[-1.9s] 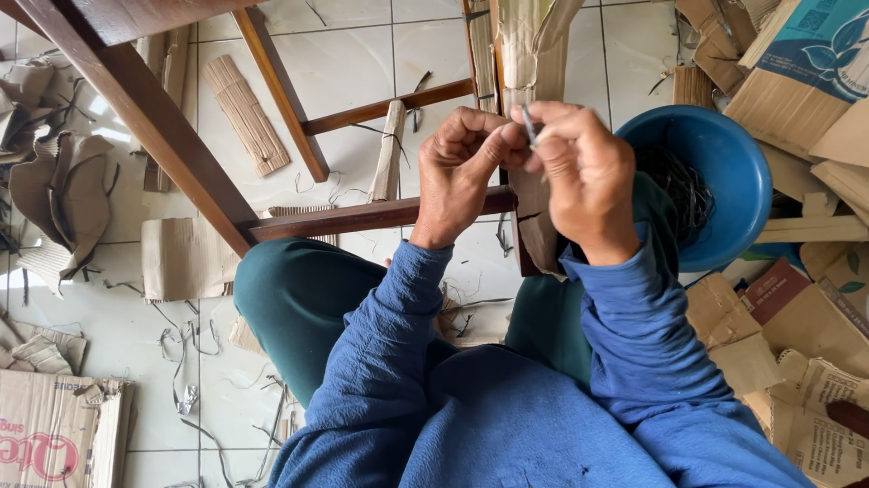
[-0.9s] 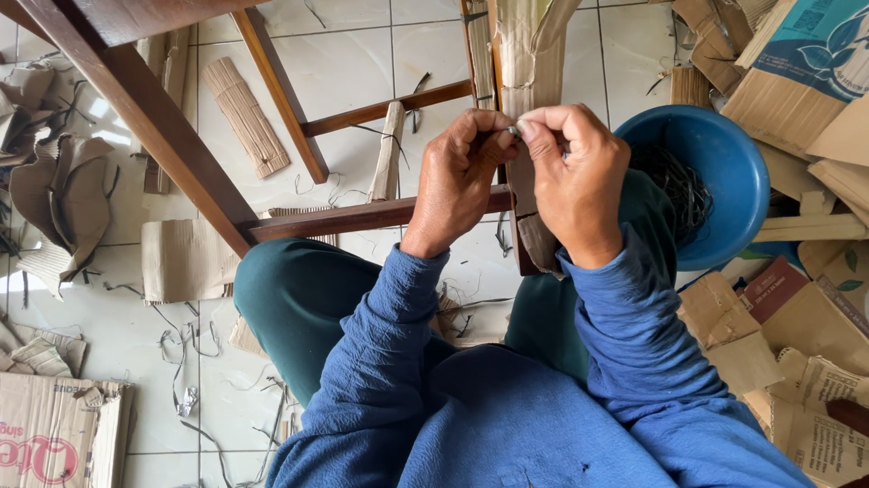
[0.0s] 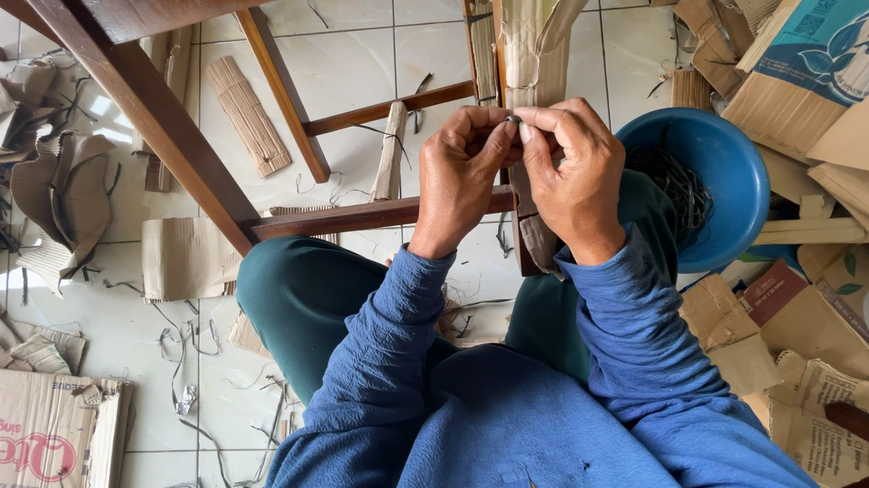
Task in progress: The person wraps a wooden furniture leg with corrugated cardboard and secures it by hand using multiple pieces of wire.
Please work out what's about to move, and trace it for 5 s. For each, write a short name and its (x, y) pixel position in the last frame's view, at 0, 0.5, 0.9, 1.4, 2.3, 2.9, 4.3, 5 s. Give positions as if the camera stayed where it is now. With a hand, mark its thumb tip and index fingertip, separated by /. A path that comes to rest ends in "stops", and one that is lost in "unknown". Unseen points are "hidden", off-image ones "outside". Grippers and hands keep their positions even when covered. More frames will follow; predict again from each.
black tie strip: (512, 119) (513, 117) (511, 117) (514, 117) (529, 122) (534, 121) (544, 137) (548, 135)
left hand: (511, 122)/(513, 117) (510, 124)/(515, 123) (506, 122)/(515, 122) (506, 124)/(516, 124) (519, 134)/(523, 121) (524, 133)/(527, 129) (534, 138)/(538, 136) (532, 142)/(529, 145)
right hand: (528, 119)/(516, 110) (531, 115)/(530, 110) (523, 123)/(519, 114) (531, 116)/(523, 112) (552, 104)/(545, 101) (556, 107)/(544, 105) (556, 109)/(555, 120) (577, 95)/(574, 115)

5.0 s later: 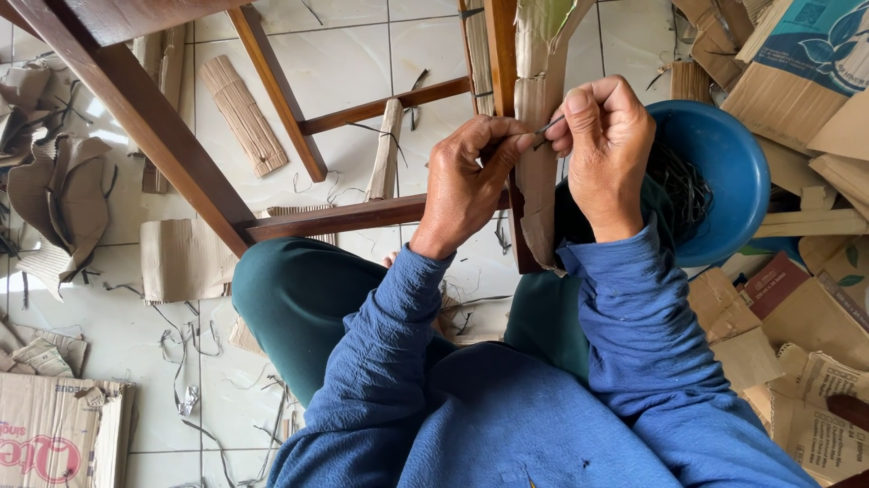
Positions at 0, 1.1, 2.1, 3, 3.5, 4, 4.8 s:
black tie strip: (543, 131) (541, 121) (527, 126) (507, 157) (495, 159) (496, 155) (505, 99)
left hand: (527, 139)/(524, 142) (518, 135)/(516, 144) (513, 92)/(500, 111) outside/(519, 24) outside/(460, 15) outside outside
right hand: (572, 90)/(570, 110) (550, 112)/(545, 112) (554, 118)/(548, 126) (519, 145)/(520, 152) (517, 140)/(519, 147) (522, 135)/(521, 142) (529, 26)/(543, 54)

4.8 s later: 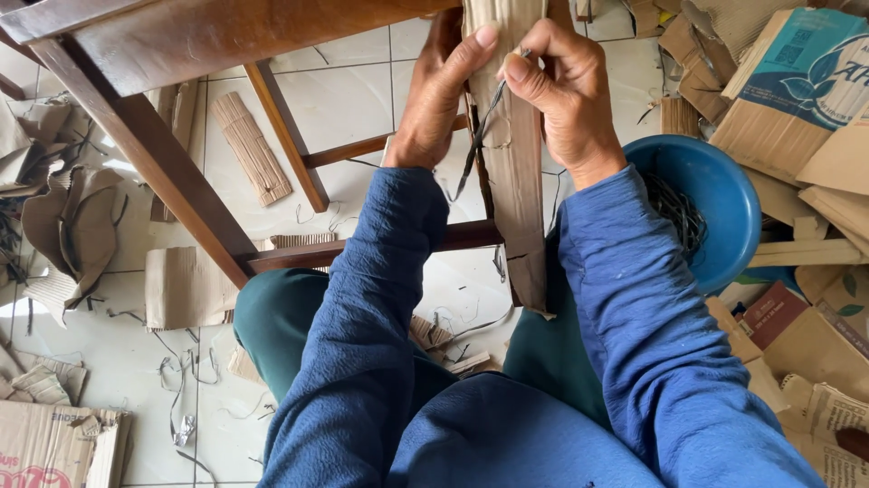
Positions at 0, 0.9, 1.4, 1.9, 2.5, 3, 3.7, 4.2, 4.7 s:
black tie strip: (485, 122) (482, 97) (483, 81) (477, 85) (496, 68) (496, 91) (502, 39) (490, 37) (478, 36)
long corrugated cardboard strip: (511, 122) (507, 109) (510, 99) (513, 92) (514, 99) (521, 93) (508, 113) stops
left hand: (487, 33)/outside (485, 22)/(498, 14) (469, 17)/(482, 10) (440, 11)/(458, 4) (489, 8)/outside (501, 3)/(504, 11) (474, 27)/(473, 50) (474, 69)/(461, 107) (447, 50)/(461, 67)
right hand: (503, 59)/(518, 83) (516, 41)/(508, 64) (512, 33)/(508, 57) (512, 30)/(509, 57) (548, 19)/(539, 44) (570, 27)/(564, 50) outside/(545, 29) unknown

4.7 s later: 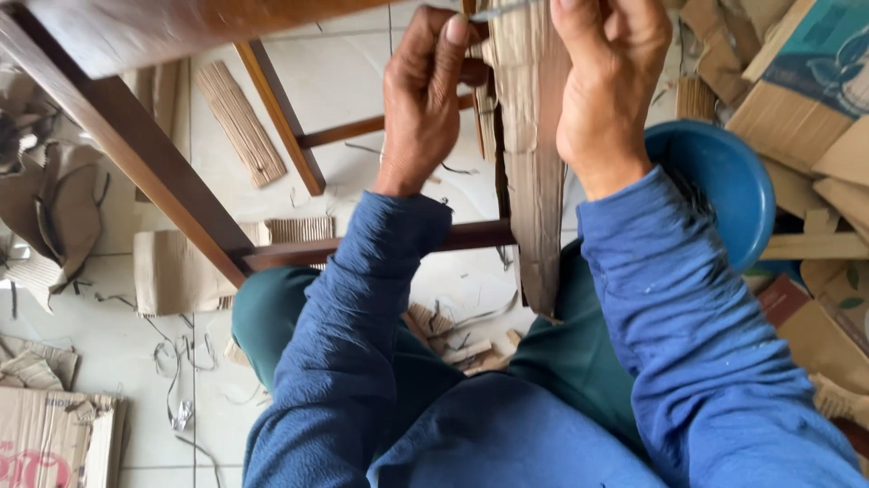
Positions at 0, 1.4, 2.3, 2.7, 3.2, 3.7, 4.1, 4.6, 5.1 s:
black tie strip: (496, 11) (533, 31) (538, 22) (536, 15) (531, 13) (535, 21) (542, 9) (540, 11) (527, 21)
long corrugated cardboard strip: (530, 108) (530, 108) (540, 106) (543, 107) (544, 106) (537, 108) (533, 109) (547, 108) (547, 108)
left hand: (458, 28)/(473, 48) (511, 83)/(521, 71) (498, 34)/outside (579, 20)/outside (544, 27)/outside (512, 34)/(500, 1) (511, 43)/(497, 17) (534, 45)/(523, 8) (538, 29)/(550, 47)
right hand: outside/(572, 19) (559, 37)/outside outside/(592, 12) outside outside outside outside outside/(563, 11) (546, 25)/outside

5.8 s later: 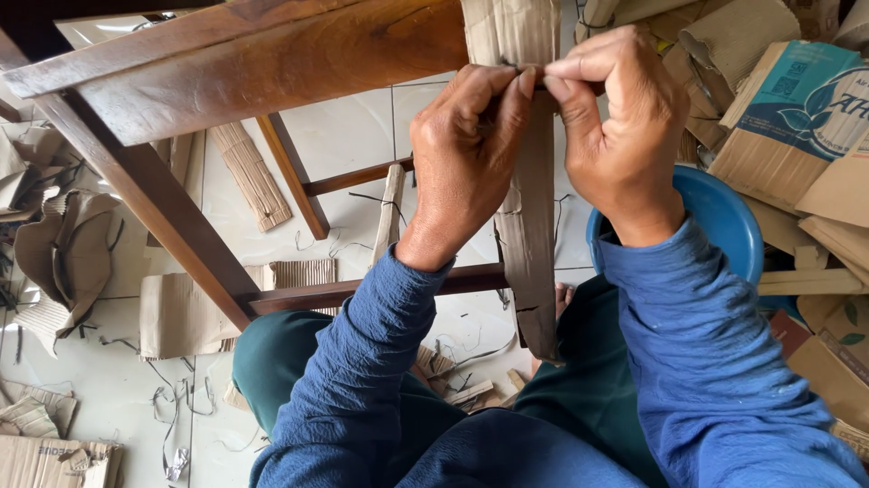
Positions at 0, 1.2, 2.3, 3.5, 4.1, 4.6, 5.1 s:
black tie strip: (539, 73) (512, 102) (533, 94) hidden (547, 80) (533, 74) (530, 77)
left hand: (528, 81)/(528, 86) (500, 137)/(509, 96) (498, 93)/(502, 117) (513, 67)/(502, 88) (532, 97)/(530, 94) (529, 80)/(521, 80) (512, 91)/(496, 47)
right hand: (556, 70)/(558, 73) (522, 79)/(526, 98) (588, 57)/(581, 103) (540, 94)/(519, 130) (633, 69)/(567, 67) (540, 68)/(540, 79) (540, 80)/(541, 70)

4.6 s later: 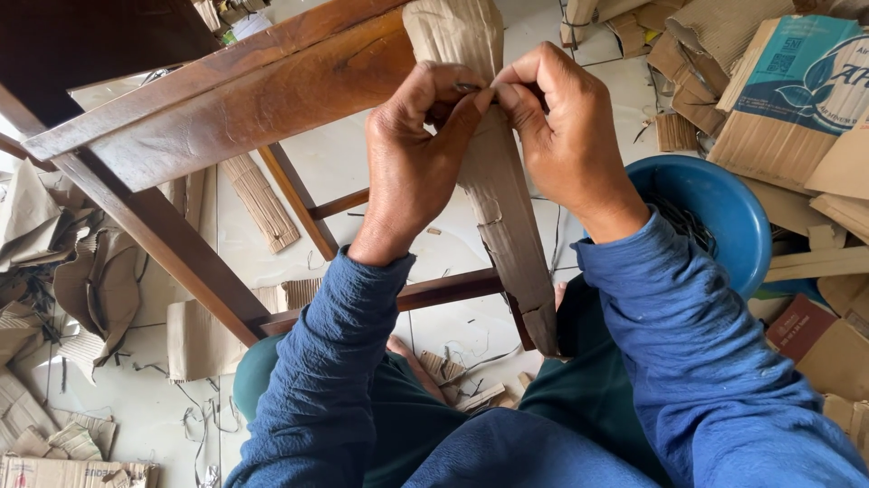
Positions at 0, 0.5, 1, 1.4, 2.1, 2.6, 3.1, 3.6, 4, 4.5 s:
black tie strip: (492, 89) (489, 93) (479, 95) (483, 94) (477, 100) (478, 102) (475, 99) (476, 98) (483, 98) (477, 108)
left hand: (487, 96)/(478, 97) (474, 108)/(449, 70) (472, 114)/(442, 65) (471, 111)/(464, 95) (466, 111)/(466, 121) (476, 115)/(471, 114) (472, 111)/(478, 113) (463, 113)/(470, 120) (449, 114)/(453, 113) (477, 107)/(461, 94)
right hand: (499, 82)/(502, 92) (501, 93)/(500, 84) (499, 96)/(486, 82) (502, 91)/(498, 93) (498, 94)/(493, 95) (497, 94)/(492, 96) (496, 95)/(491, 97) (497, 87)/(498, 90) (517, 82)/(528, 89) (515, 101)/(520, 112)

